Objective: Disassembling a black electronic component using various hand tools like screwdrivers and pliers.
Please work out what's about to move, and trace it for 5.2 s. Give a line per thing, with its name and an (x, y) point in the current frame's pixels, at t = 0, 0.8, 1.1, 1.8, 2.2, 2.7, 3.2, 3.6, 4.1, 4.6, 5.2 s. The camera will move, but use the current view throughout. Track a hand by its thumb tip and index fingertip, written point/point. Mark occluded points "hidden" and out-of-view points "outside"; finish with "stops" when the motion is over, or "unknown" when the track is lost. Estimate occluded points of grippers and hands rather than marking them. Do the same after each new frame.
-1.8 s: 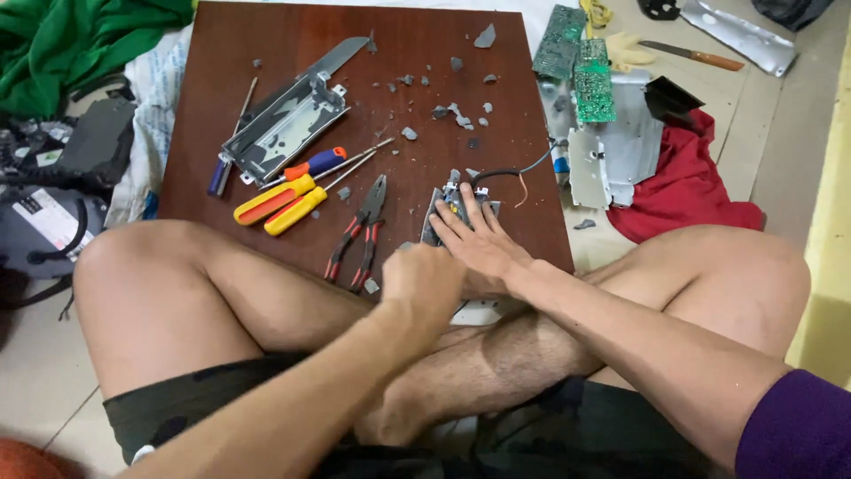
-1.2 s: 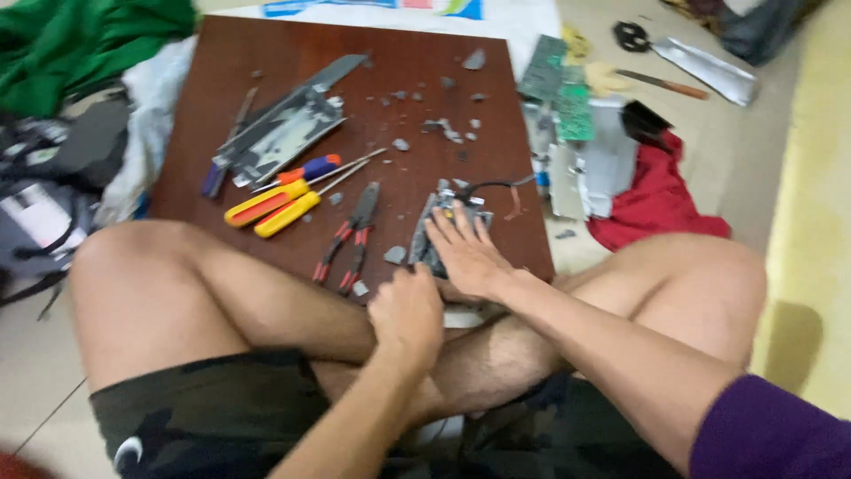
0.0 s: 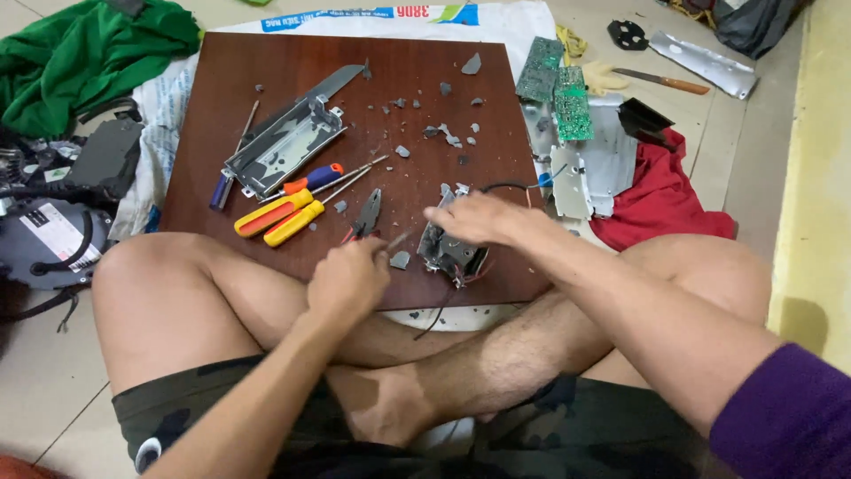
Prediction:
black electronic module with wires: (452, 249) (490, 242) (489, 236) (491, 236) (491, 237) (490, 237) (489, 235) (488, 233) (487, 233) (490, 237) (472, 240)
short silver metal casing: (443, 255) (487, 258) (487, 253) (489, 253) (490, 254) (489, 254) (487, 251) (486, 250) (485, 249) (488, 256) (472, 255)
yellow and red screwdriver: (311, 212) (316, 218) (319, 208) hidden hidden hidden (435, 231) (430, 235) (434, 234) (424, 241) (411, 250)
amber-handled flat screwdriver: (390, 246) (324, 241) stops
left hand: (383, 259)/(388, 252) (296, 227)/(288, 217) (318, 228)/(300, 217) (437, 244)/(433, 247) (439, 234)/(431, 242) (443, 228)/(436, 233) (430, 246)/(421, 238) (428, 249)/(423, 244) (432, 246)/(427, 245) (433, 251)/(425, 250) (411, 261)/(396, 255)
right hand: (429, 212)/(450, 227) (467, 263)/(496, 220) (467, 248)/(499, 214) (469, 244)/(484, 212) (468, 245)/(485, 212) (468, 239)/(487, 211) (472, 243)/(488, 209) (471, 244)/(489, 209) (470, 243)/(488, 208) (466, 250)/(473, 217) (459, 249)/(454, 208)

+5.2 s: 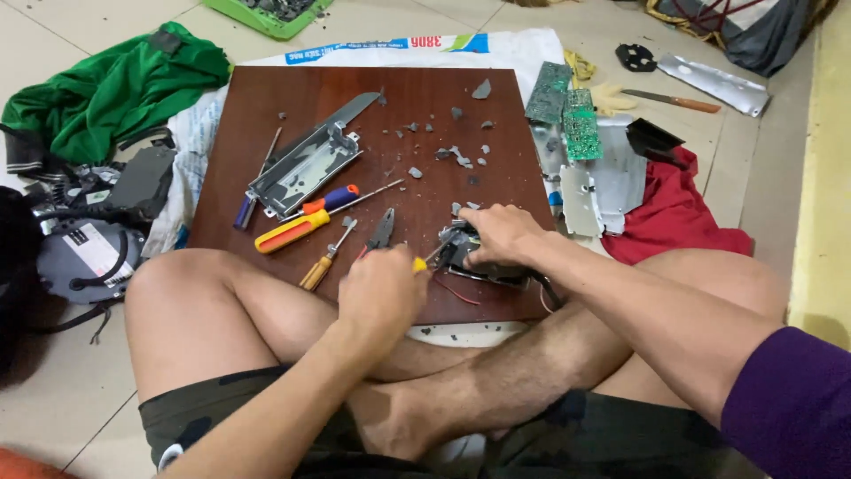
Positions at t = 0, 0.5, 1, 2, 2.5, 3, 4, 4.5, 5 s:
yellow and red screwdriver: (420, 265) (423, 279) (440, 278) (428, 269) (423, 265) (424, 274) (420, 269) stops
left hand: (419, 275)/(406, 270) (421, 271)/(424, 284) (433, 270)/(444, 283) (422, 264)/(413, 260) (420, 278)/(402, 264) (431, 283)/(411, 283) (418, 277)/(412, 286) (420, 278)/(412, 295) (410, 264)/(397, 279)

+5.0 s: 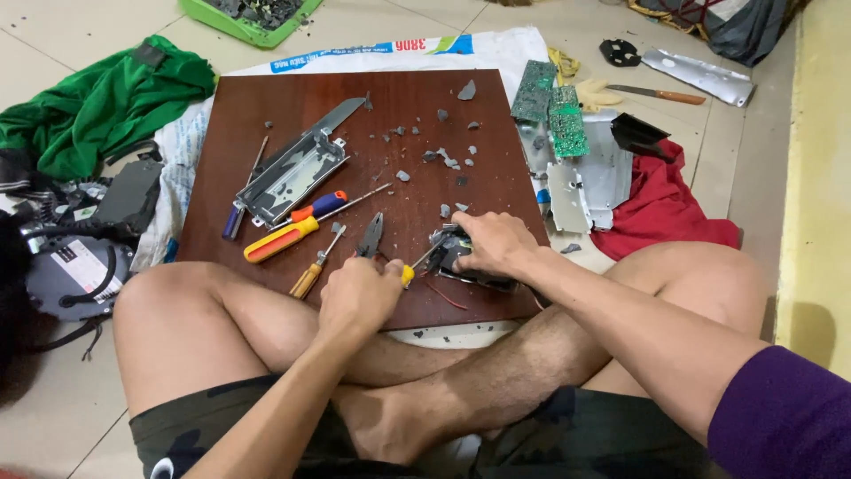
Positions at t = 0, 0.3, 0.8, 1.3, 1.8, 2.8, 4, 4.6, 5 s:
black electronic module with wires: (469, 257) (468, 254) (465, 256) (466, 256) (468, 260) (451, 223) (461, 264) (466, 267) (454, 270)
short silver metal casing: (469, 271) (468, 270) (465, 271) (466, 271) (467, 274) (441, 235) (453, 269) (462, 272) (456, 275)
yellow and red screwdriver: (408, 273) (406, 272) (405, 276) (407, 277) (418, 266) (420, 248) stops
small gray fragment: hidden hidden hidden hidden hidden hidden (525, 222) (501, 239) (501, 255)
left hand: (400, 271)/(388, 286) (410, 287)/(392, 283) (400, 280)/(387, 295) (399, 276)/(385, 294) (413, 269)/(394, 284) (449, 251)/(407, 245) (462, 281)/(442, 283) (460, 292)/(436, 295) (440, 299)/(429, 304)
right hand: (458, 268)/(459, 230) (459, 268)/(459, 228) (459, 266)/(458, 229) (457, 266)/(456, 229) (454, 267)/(457, 230) (441, 195)/(443, 207) (537, 231)/(523, 208) (510, 234)/(507, 233) (521, 231)/(514, 233)

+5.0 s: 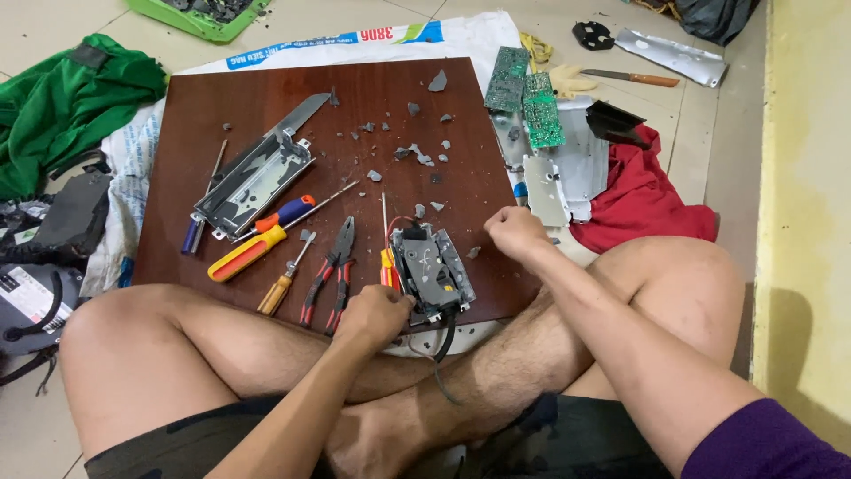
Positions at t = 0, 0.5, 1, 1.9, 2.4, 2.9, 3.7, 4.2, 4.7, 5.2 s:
black electronic module with wires: (428, 270) (428, 270) (428, 270) (415, 266) (420, 269) (420, 272) (438, 266) (446, 254) (499, 234) (475, 236)
short silver metal casing: (429, 277) (429, 277) (429, 277) (412, 283) (416, 286) (419, 295) (420, 273) (423, 274) (429, 281) (429, 281)
yellow and red screwdriver: (387, 255) (387, 255) (387, 255) (355, 272) (352, 284) (352, 285) (352, 285) (374, 310) (360, 292) (348, 280)
left hand: (412, 303)/(402, 307) (408, 308)/(405, 311) (385, 295)/(362, 277) (353, 278)/(349, 281) (346, 273)/(328, 289) (367, 267)/(362, 277) (355, 272)/(336, 288) (380, 301)/(367, 314) (357, 285)/(353, 297) (354, 296)/(341, 288)
right hand: (494, 225)/(488, 227) (544, 191)/(536, 196) (427, 239)/(462, 210) (400, 270)/(444, 233) (407, 275)/(449, 236) (405, 275)/(446, 237) (427, 257)/(444, 249) (445, 241)/(459, 245) (514, 185)/(518, 204) (457, 257)/(493, 224)

